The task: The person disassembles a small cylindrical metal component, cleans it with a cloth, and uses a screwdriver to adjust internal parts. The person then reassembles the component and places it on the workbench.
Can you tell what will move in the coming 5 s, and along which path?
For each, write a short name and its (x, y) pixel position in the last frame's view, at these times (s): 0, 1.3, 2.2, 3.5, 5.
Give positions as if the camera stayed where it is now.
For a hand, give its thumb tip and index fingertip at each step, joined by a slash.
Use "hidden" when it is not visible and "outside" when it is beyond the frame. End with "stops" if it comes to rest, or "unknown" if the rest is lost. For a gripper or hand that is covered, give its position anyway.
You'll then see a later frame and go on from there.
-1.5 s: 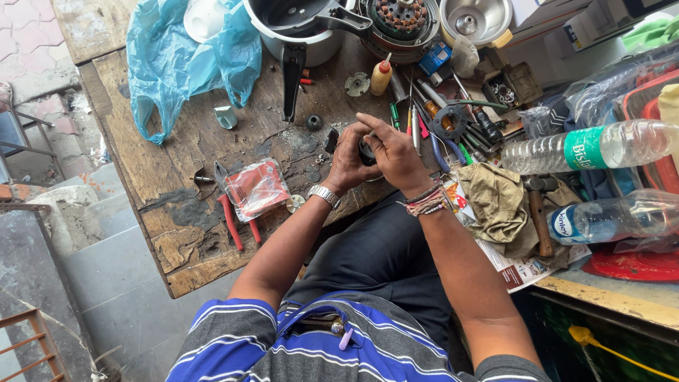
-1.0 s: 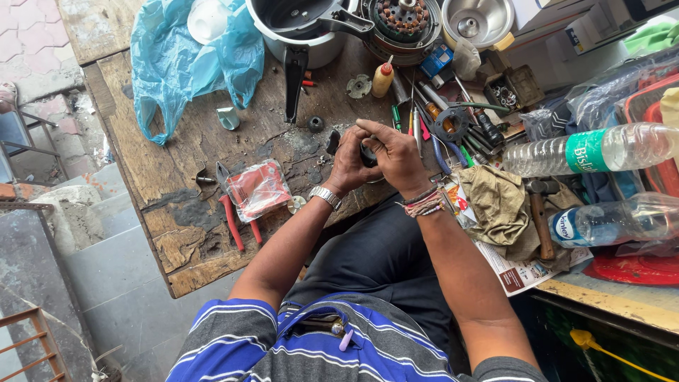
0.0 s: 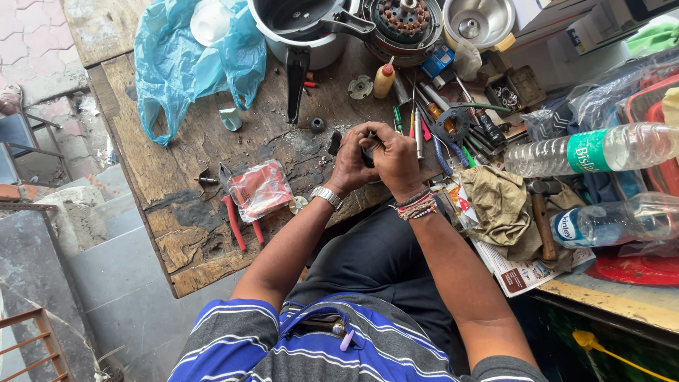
steel mixer jar with black base: (368, 159) (372, 158) (376, 151) (388, 105) (321, 116)
dark metal tube spanner: (371, 137) (389, 143) (398, 137) (427, 149) (436, 167)
left hand: (386, 168)/(373, 127) (385, 168)/(373, 126) (388, 165)/(374, 123) (351, 82)/(384, 81) (286, 98)/(315, 90)
right hand: (363, 137)/(364, 126) (363, 140)/(366, 137) (391, 138)/(398, 130) (423, 146)/(427, 145) (461, 158)/(453, 155)

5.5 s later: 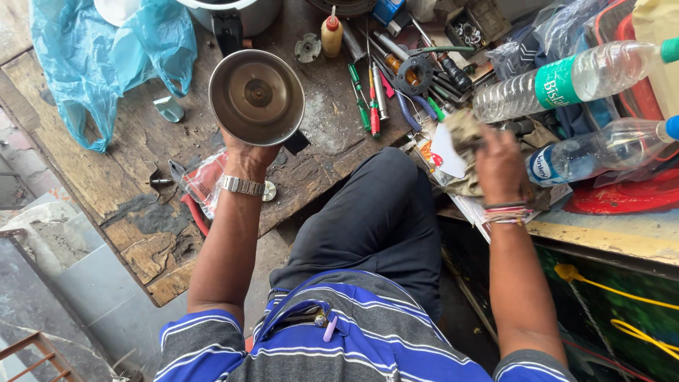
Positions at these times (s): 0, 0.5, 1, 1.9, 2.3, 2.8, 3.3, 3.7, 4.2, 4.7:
steel mixer jar with black base: (257, 98) (243, 99) (319, 98) (202, 122) (218, 132) (215, 141) (225, 158) (209, 173) (227, 168) (241, 169)
khaki cleaning cloth: (467, 143) (382, 175) (291, 128) (349, 162) (336, 138) (339, 142) (339, 166) (316, 131) (348, 171) (353, 151)
left hand: (223, 87)/(251, 73) (225, 92)/(249, 79) (256, 91)/(288, 80) (161, 111)/(192, 90) (162, 111)/(195, 93) (156, 120)/(186, 107) (172, 128)/(206, 113) (152, 149)/(185, 130) (168, 139)/(211, 124) (183, 130)/(212, 125)
right hand: (475, 146)/(480, 121) (388, 185)/(396, 145) (307, 159)/(295, 113) (342, 123)/(353, 107) (333, 117)/(345, 97) (337, 101)/(345, 92) (336, 142)/(344, 117) (322, 122)/(334, 87) (367, 142)/(370, 125) (370, 114)/(380, 90)

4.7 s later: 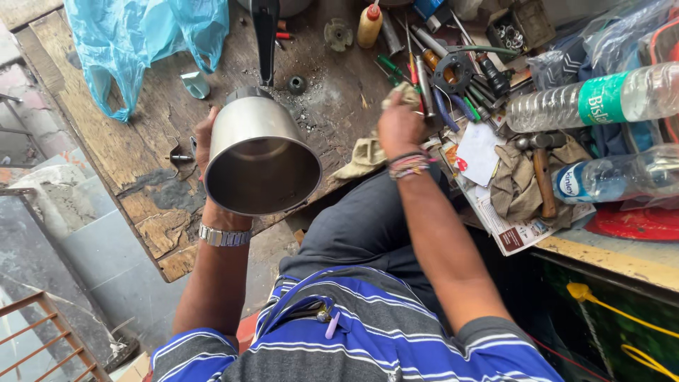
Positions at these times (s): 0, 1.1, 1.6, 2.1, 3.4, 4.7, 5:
steel mixer jar with black base: (261, 154) (269, 137) (220, 137) (215, 132) (368, 115) (372, 131) (372, 131)
dark metal tube spanner: hidden hidden hidden hidden (423, 104) (389, 79) (386, 86)
khaki cleaning cloth: (371, 146) (324, 157) (310, 134) (338, 100) (504, 161) stops
left hand: (208, 108)/(237, 106) (200, 100)/(231, 89) (145, 111)/(181, 89) (140, 109)/(170, 81) (384, 130)/(352, 73) (393, 99)/(389, 84) (389, 103)/(387, 92)
right hand: (392, 110)/(405, 86) (321, 125)/(321, 95) (322, 121)/(330, 90) (354, 84)/(361, 58) (425, 99)/(436, 80) (383, 102)/(397, 72) (410, 94)/(413, 85)

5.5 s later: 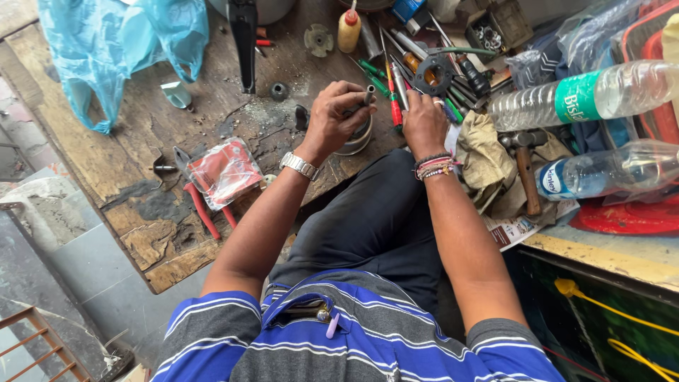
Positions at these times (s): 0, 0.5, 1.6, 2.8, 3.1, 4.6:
green-handled screwdriver: (379, 85) (379, 85) (379, 85) (411, 115) (397, 113) hidden
shiny silver tube spanner: (400, 87) (423, 64) (416, 106) (403, 97) stops
right hand: (402, 113)/(409, 95) (431, 95)/(440, 70) (418, 120)/(425, 102) (427, 118)/(431, 113) (402, 122)/(415, 115) (330, 69)/(329, 63)

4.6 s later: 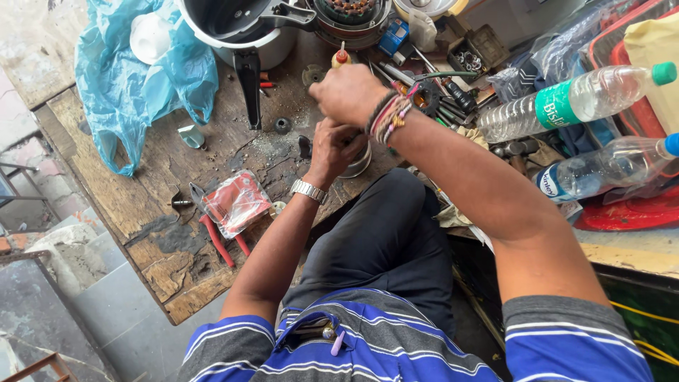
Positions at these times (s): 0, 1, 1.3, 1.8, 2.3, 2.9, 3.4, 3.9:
green-handled screwdriver: hidden (383, 132) (381, 130) (368, 139) (370, 142) (377, 158) (333, 130) (337, 121)
left hand: (365, 138)/(359, 129) (371, 136)/(368, 132) (369, 135)/(366, 130) (360, 135)/(365, 123) (361, 136)/(364, 126) (364, 140)/(361, 130) (362, 139)/(351, 125) (366, 138)/(352, 110)
right hand: (327, 102)/(326, 97) (394, 137)/(404, 132) (387, 137)/(386, 121) (361, 140)/(376, 116) (377, 151)/(367, 142) (365, 140)/(363, 131) (343, 139)/(362, 128) (353, 131)/(359, 117)

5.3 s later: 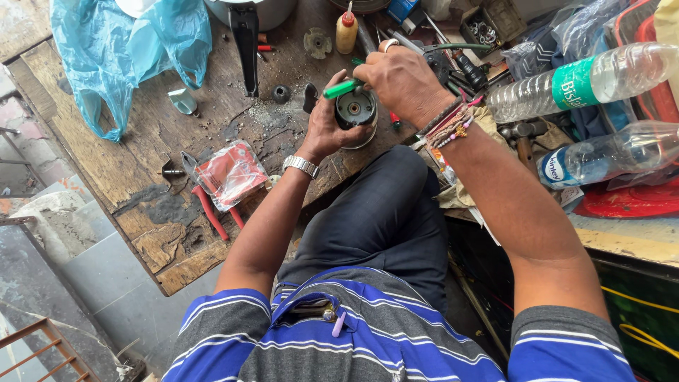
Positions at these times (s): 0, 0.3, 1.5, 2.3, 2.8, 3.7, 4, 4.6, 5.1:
steel mixer jar with black base: (356, 115) (356, 113) (361, 131) stops
dark metal tube spanner: hidden hidden hidden (353, 106) (353, 99) (354, 81) (356, 81) (351, 85) hidden
green-handled screwdriver: (342, 89) (338, 75) (331, 52) (335, 53) (353, 38) (366, 88) (366, 89) (353, 79) (346, 125)
left hand: (369, 130)/(344, 71) (369, 130)/(344, 73) (360, 92)/(357, 86) (354, 92)/(353, 81) (351, 94)/(352, 89) (358, 92)/(355, 88) (360, 91)/(358, 86) (357, 96)/(354, 91) (357, 107)/(351, 95)
right hand: (369, 78)/(363, 77) (359, 81)/(362, 75) (341, 75)/(340, 50) (350, 89)/(353, 76) (357, 83)/(362, 73) (367, 98)/(369, 81) (389, 122)/(370, 96) (381, 118)/(363, 99) (350, 110)/(349, 102)

